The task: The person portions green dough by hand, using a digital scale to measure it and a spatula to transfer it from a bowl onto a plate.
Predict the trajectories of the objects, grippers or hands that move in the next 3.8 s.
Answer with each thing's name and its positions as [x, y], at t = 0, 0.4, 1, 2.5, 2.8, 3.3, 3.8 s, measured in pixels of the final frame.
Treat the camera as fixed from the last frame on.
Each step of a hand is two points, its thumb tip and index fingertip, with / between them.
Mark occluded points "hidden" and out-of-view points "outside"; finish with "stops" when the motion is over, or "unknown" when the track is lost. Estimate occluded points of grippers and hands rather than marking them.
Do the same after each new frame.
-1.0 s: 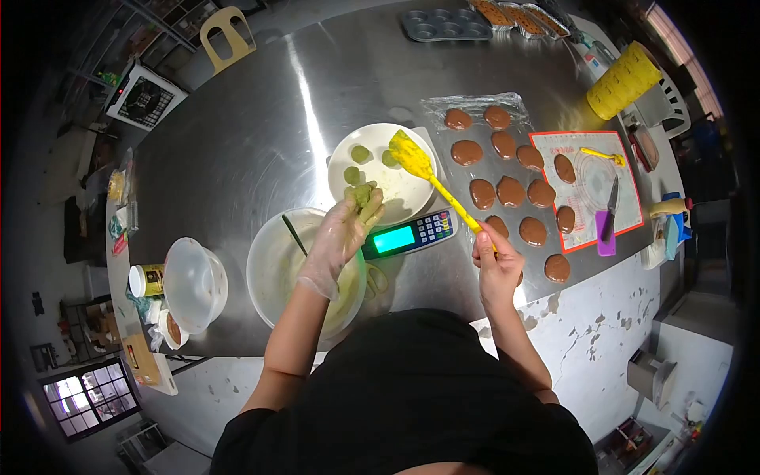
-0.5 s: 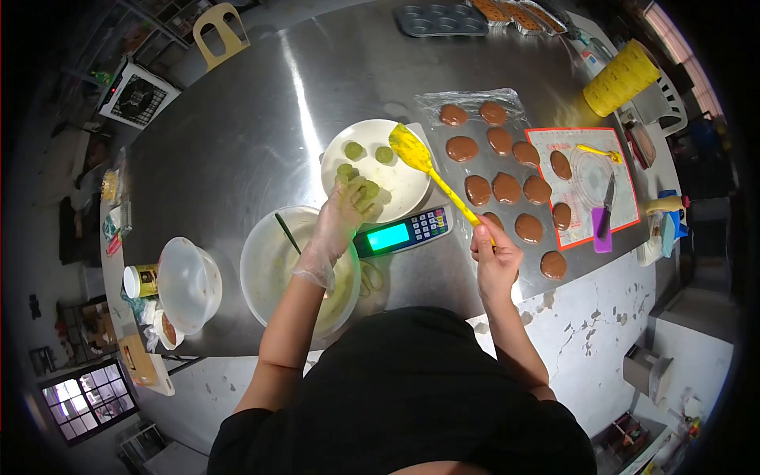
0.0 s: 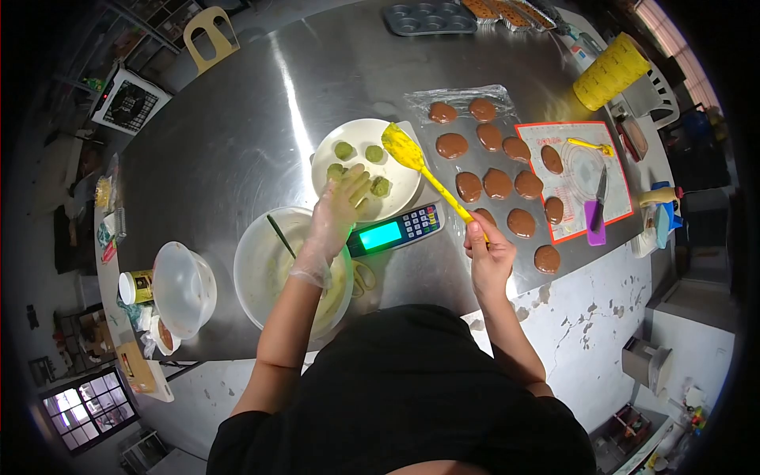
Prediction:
long yellow spatula: [430, 177] [397, 199] [286, 286] [243, 368] stops
left hand: [330, 172]/[357, 167] [286, 188]/[344, 172] [241, 245]/[271, 212] [248, 262]/[242, 262] [246, 255]/[244, 252] [253, 231]/[265, 223] [247, 240]/[255, 228]
right hand: [472, 223]/[467, 213] [451, 232]/[444, 225] [372, 302]/[352, 292] [245, 341]/[251, 335] [244, 331]/[250, 326] [240, 256]/[251, 247] [246, 245]/[264, 235]

